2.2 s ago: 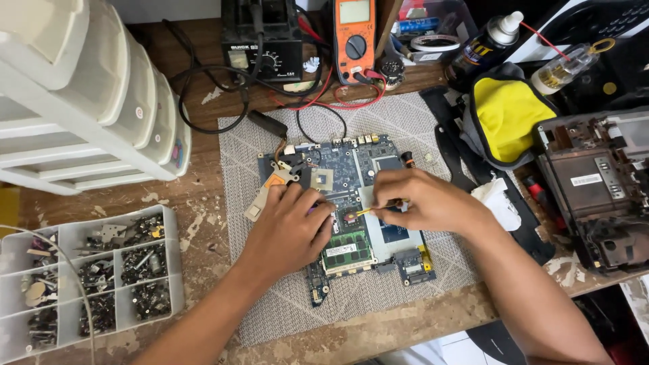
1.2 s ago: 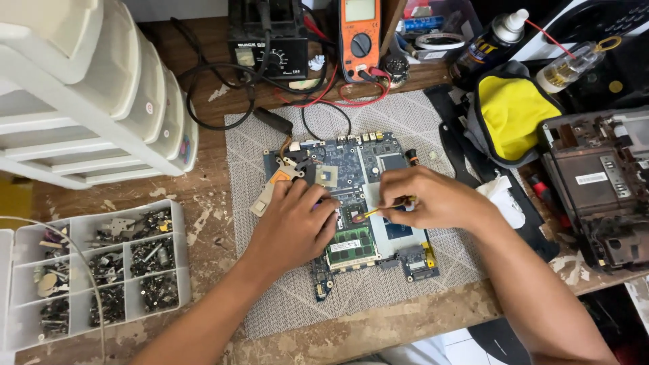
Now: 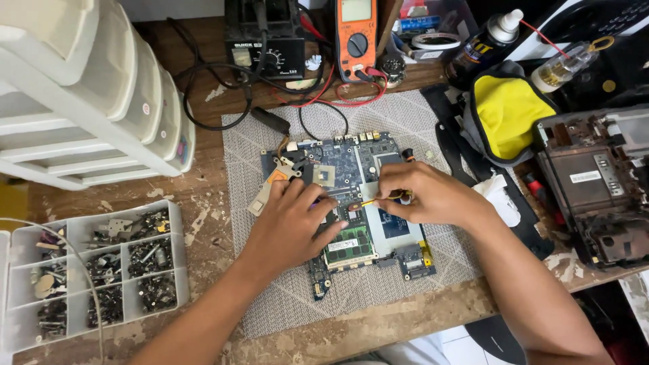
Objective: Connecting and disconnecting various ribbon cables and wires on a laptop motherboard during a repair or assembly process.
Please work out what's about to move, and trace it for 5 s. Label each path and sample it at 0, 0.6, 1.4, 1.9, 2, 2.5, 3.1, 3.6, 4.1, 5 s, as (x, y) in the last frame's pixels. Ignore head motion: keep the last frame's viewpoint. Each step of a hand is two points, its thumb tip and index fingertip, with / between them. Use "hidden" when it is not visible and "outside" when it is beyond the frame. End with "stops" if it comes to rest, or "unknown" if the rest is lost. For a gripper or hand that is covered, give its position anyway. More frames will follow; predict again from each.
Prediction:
yellow-handled small brush: (392, 198) (387, 199) (389, 210) (389, 198) (389, 196) (387, 198) (382, 199) (369, 172) (377, 164) (385, 169)
blue laptop motherboard: (349, 205) (348, 205) (348, 205) (346, 205) (347, 206) (348, 205) (350, 200) (339, 162) (339, 163) (341, 168)
left hand: (343, 223)/(333, 208) (341, 231)/(334, 210) (320, 220)/(333, 213) (320, 221)/(333, 208) (320, 221)/(333, 209) (320, 218)/(331, 207) (353, 284)/(354, 203) (348, 234)/(345, 194) (344, 230)/(336, 177) (346, 230)/(337, 171)
right hand: (384, 202)/(383, 207) (376, 203)/(380, 210) (382, 216)/(383, 221) (383, 198)/(376, 206) (381, 197)/(377, 202) (377, 200)/(372, 203) (375, 202)/(376, 204) (372, 175)/(370, 175) (364, 167)/(363, 174) (368, 179)/(360, 180)

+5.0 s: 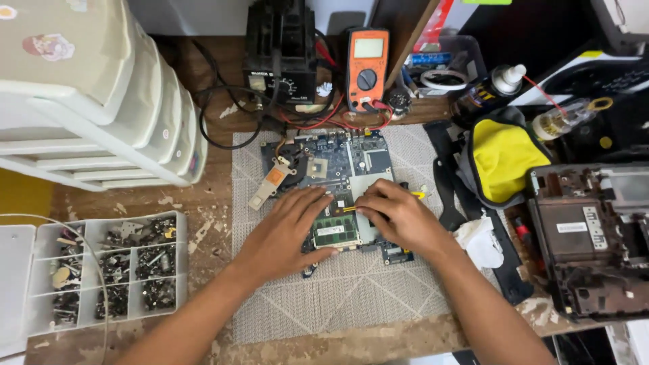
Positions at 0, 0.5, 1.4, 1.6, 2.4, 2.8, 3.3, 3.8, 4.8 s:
yellow-handled small brush: (377, 203) (374, 207) (369, 205) (379, 194) (379, 209) (379, 211) (378, 213) (390, 208) (450, 207)
left hand: (335, 255)/(333, 198) (336, 253)/(330, 198) (335, 253)/(330, 203) (335, 254)/(329, 196) (338, 252)/(331, 200) (333, 258)/(333, 202) (326, 263)/(336, 208) (332, 264)/(334, 207) (340, 263)/(344, 215)
right hand: (360, 209)/(353, 210) (361, 210)/(354, 211) (361, 207)/(352, 204) (365, 193)/(356, 188) (363, 206)/(352, 202) (364, 208)/(354, 202) (364, 215)/(358, 217) (372, 213)/(369, 218) (428, 187)/(426, 172)

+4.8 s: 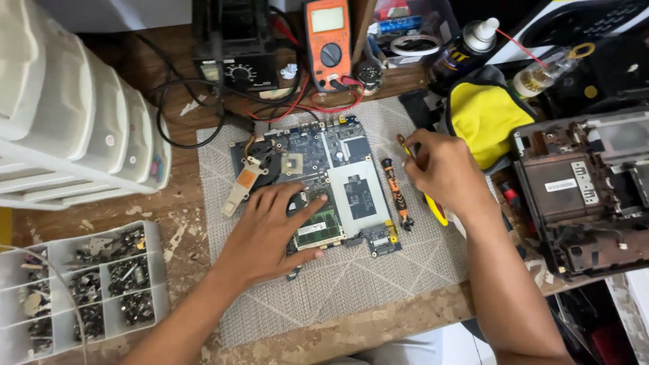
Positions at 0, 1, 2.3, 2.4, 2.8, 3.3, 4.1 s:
yellow-handled small brush: (423, 182) (420, 187) (369, 192) stops
square translucent chip cover: (292, 163) (292, 163) (292, 163) (292, 163) (289, 164) (315, 187) (318, 198)
left hand: (325, 252)/(324, 202) (322, 248)/(324, 206) (320, 244)/(309, 201) (321, 244)/(309, 202) (319, 244)/(308, 203) (313, 236)/(305, 194) (312, 234)/(310, 202)
right hand: (409, 163)/(406, 147) (413, 162)/(406, 148) (316, 176)/(312, 159) (307, 169)/(305, 153) (299, 164)/(300, 156) (333, 182)/(324, 179) (324, 189)/(322, 188)

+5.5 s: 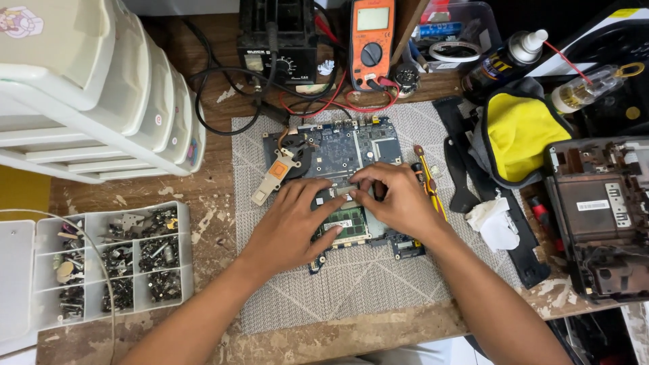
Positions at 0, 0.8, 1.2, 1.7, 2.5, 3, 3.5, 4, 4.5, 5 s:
heatsink with copper heat pipe: (283, 158) (285, 157) (282, 156) (317, 173) (348, 200) (346, 199) stops
left hand: (337, 229)/(341, 204) (297, 180)/(266, 152) (290, 175)/(266, 166) (319, 200)/(302, 187) (343, 227)/(339, 207) (343, 224)/(339, 204) (344, 224)/(339, 204) (343, 222)/(338, 205) (340, 223)/(335, 203) (342, 221)/(334, 201)
right hand: (355, 195)/(348, 186) (362, 189)/(355, 183) (358, 192)/(353, 188) (364, 183)/(361, 182) (354, 204)/(350, 195) (350, 198)/(351, 197) (351, 197)/(353, 198) (348, 196)/(348, 197) (360, 193)/(356, 195) (444, 171)/(441, 167)

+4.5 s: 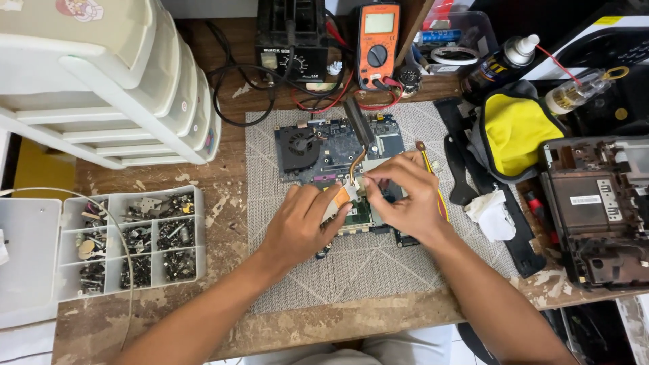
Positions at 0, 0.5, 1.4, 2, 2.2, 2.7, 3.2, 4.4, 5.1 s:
right hand: (366, 179)/(362, 180) (444, 163)/(441, 158) (379, 177)/(384, 166) (357, 185)/(355, 184) (358, 185)/(355, 184) (359, 182)/(355, 181) (430, 157)/(428, 148) (357, 183)/(356, 178) (358, 178)/(354, 182)

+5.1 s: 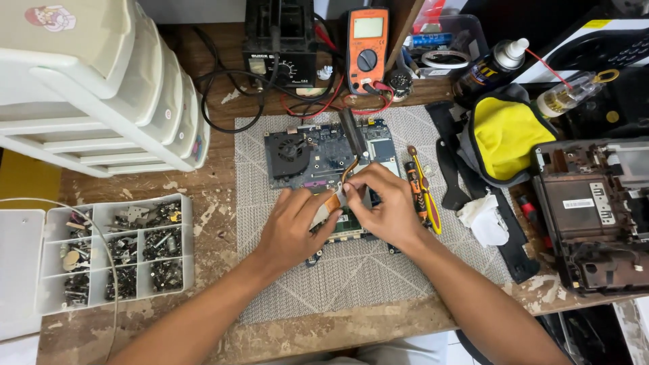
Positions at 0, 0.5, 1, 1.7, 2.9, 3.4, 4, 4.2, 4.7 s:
right hand: (348, 184)/(344, 188) (400, 165)/(396, 167) (441, 165)/(438, 164) (438, 170)/(435, 168) (346, 192)/(344, 189) (344, 191)/(343, 190) (344, 188)/(342, 186) (342, 186)/(342, 184) (350, 186)/(344, 188)

